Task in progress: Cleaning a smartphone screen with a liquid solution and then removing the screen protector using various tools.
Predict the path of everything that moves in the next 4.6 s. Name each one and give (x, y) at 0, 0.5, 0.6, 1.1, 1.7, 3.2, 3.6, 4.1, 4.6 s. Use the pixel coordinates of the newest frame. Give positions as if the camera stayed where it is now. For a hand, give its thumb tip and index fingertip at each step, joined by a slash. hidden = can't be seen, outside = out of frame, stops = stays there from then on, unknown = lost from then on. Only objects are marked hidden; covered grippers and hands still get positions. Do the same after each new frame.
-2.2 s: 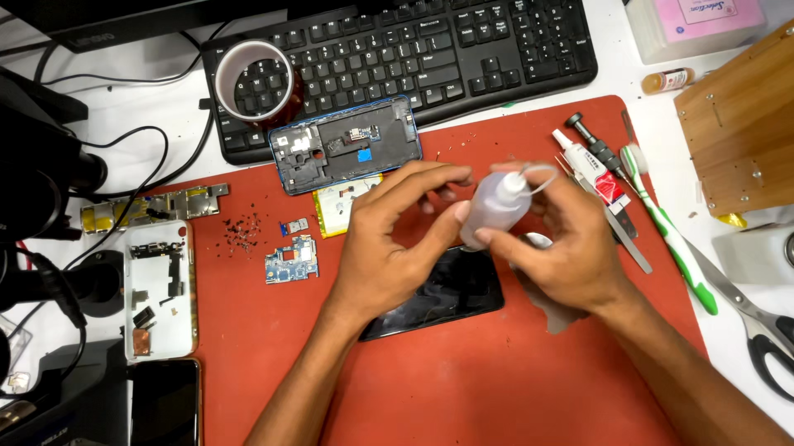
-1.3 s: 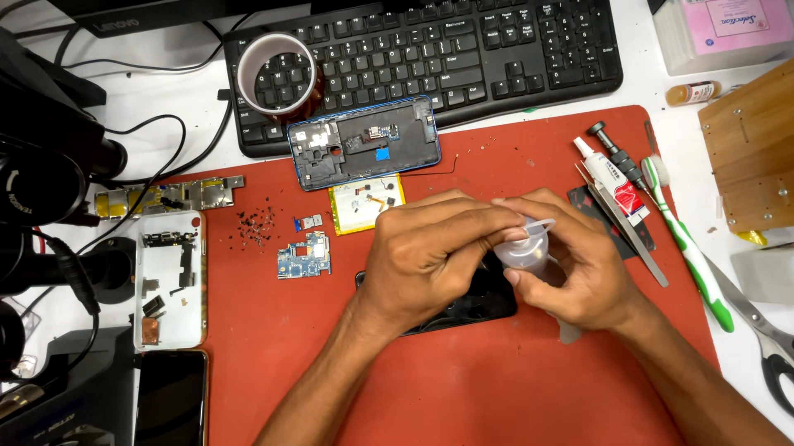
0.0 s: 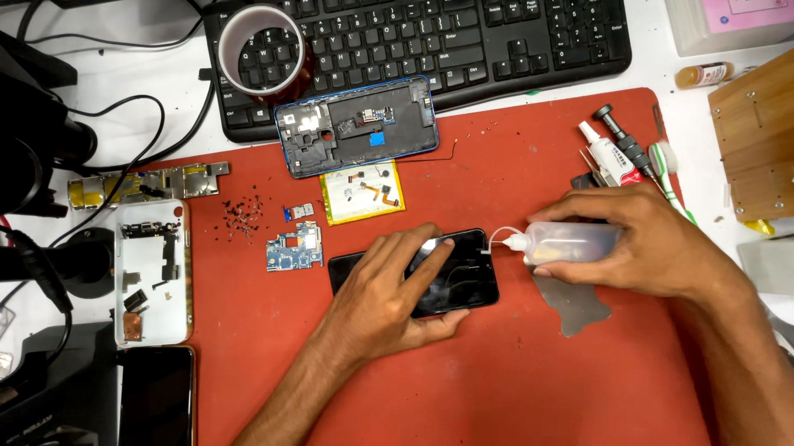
translucent plastic squeeze bottle: (568, 243) (566, 242) (567, 242) (569, 250) (573, 257) (526, 274) (519, 288) (516, 285) (513, 286)
left hand: (469, 303)/(449, 242) (468, 304)/(450, 246) (468, 305)/(448, 246) (467, 300)/(446, 242) (467, 300)/(445, 239) (487, 301)/(464, 251) (464, 271)/(476, 275) (463, 270)/(477, 266) (462, 268)/(476, 267)
right hand: (542, 268)/(536, 227) (541, 266)/(535, 229) (542, 268)/(532, 228) (550, 279)/(531, 234) (554, 287)/(532, 238) (508, 309)/(495, 249) (505, 322)/(488, 258) stops

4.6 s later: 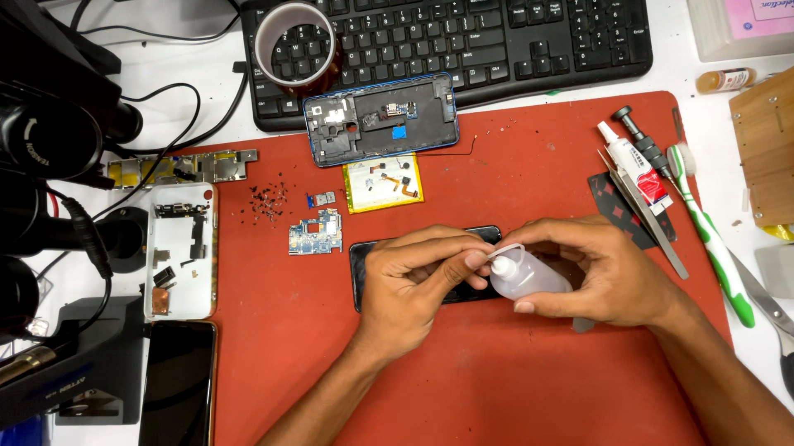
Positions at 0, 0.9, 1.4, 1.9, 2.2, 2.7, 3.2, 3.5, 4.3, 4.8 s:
translucent plastic squeeze bottle: (526, 275) (522, 275) (668, 119) (712, 90) stops
thin flat metal pry tool: (583, 323) (583, 323) (583, 323) (583, 323) (583, 323) (566, 263) (522, 284) (516, 280) (507, 274) (515, 257)
left hand: (478, 253)/(491, 253) (475, 248)/(483, 251) (465, 261)/(452, 216) (459, 310)/(458, 223) (477, 312)/(459, 236) (478, 310)/(464, 240) (484, 308)/(461, 237) (482, 307)/(459, 236) (478, 307)/(458, 238) (477, 314)/(460, 242)
right hand: (515, 311)/(498, 251) (505, 309)/(498, 247) (660, 128)/(712, 90) (691, 92)/(767, 55) (648, 184)/(691, 183) (554, 276)/(584, 250) (532, 276)/(537, 287) (535, 266)/(534, 283) (523, 263)/(528, 277) (527, 249)/(537, 268)

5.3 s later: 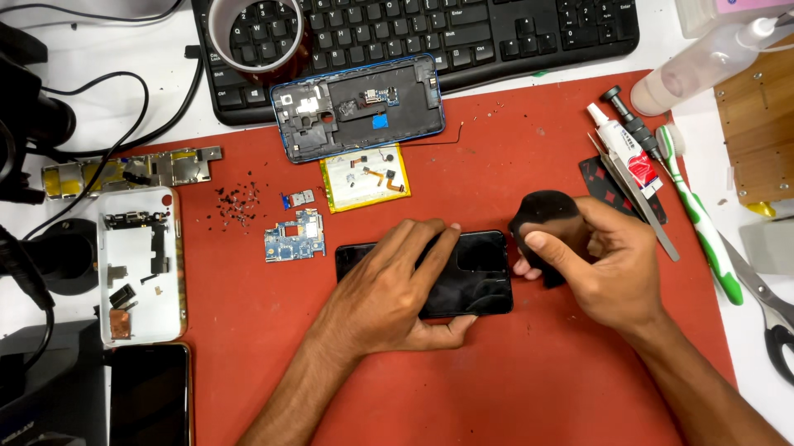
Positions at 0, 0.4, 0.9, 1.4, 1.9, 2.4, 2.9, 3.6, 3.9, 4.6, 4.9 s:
thin flat metal pry tool: (550, 233) (542, 237) (541, 243) (537, 246) (541, 253) (548, 243) (545, 252) (541, 255) (555, 223) (545, 230) (549, 233)
left hand: (476, 310)/(458, 230) (476, 311)/(461, 237) (477, 316)/(461, 238) (480, 322)/(470, 244) (481, 322)/(470, 240) (481, 323)/(467, 240) (482, 320)/(471, 237) (485, 321)/(470, 238) (485, 307)/(468, 233) (477, 286)/(457, 221) (475, 287)/(460, 222)
right hand: (530, 237)/(534, 237) (516, 239)/(534, 253) (516, 244)/(530, 263) (512, 250)/(522, 262) (513, 255)/(521, 259) (527, 246)/(534, 248) (515, 261)/(525, 269) (514, 262)/(522, 267) (534, 233)/(533, 238) (505, 246)/(531, 226) (510, 238)/(545, 229)

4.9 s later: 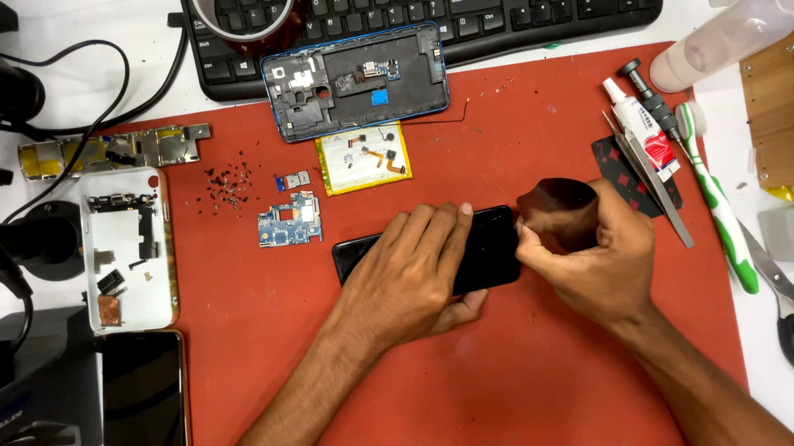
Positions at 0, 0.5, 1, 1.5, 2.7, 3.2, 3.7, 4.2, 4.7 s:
thin flat metal pry tool: (560, 218) (563, 208) (563, 211) (614, 194) (546, 229) (541, 224) (543, 252) (548, 249) (541, 236)
left hand: (480, 274)/(465, 206) (481, 282)/(467, 213) (485, 273)/(468, 211) (488, 279)/(457, 207) (492, 296)/(471, 213) stops
right hand: (516, 223)/(554, 214) (518, 229)/(554, 215) (516, 222)/(553, 210) (565, 200)/(601, 194) (514, 216)/(513, 223) (520, 218)/(543, 247) (523, 250)/(558, 273) (520, 247)/(541, 275) (518, 232)/(557, 261)

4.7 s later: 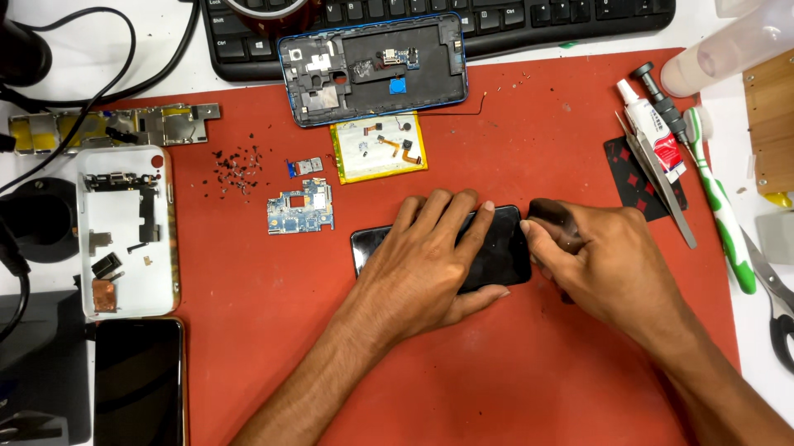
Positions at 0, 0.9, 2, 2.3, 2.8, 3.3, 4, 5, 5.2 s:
thin flat metal pry tool: (556, 232) (549, 191) (562, 241) (559, 236) (553, 218) (552, 200) (557, 215) stops
right hand: (532, 227)/(571, 257) (523, 173)/(554, 212) (534, 233)/(546, 258) (529, 230)/(553, 259) (528, 211)/(543, 233) (525, 180)/(545, 218) (523, 201)/(538, 232) (529, 210)/(525, 213) (526, 211)/(527, 220)

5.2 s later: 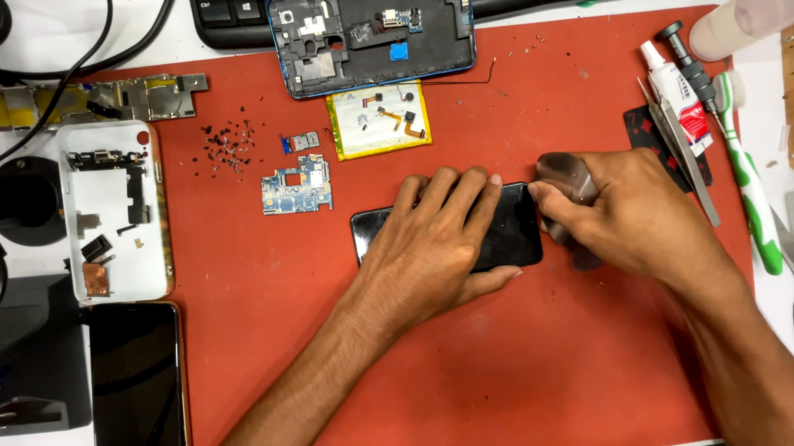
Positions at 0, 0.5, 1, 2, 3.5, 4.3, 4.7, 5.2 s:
thin flat metal pry tool: (567, 192) (571, 214) (573, 243) (577, 258) (590, 286) (591, 259) (587, 261) (585, 257)
right hand: (539, 188)/(540, 197) (542, 213)/(578, 240) (548, 240)/(570, 279) (548, 255)/(567, 291) (562, 280)/(578, 324) (564, 246)/(583, 271) (555, 245)/(572, 277) (555, 244)/(571, 279)

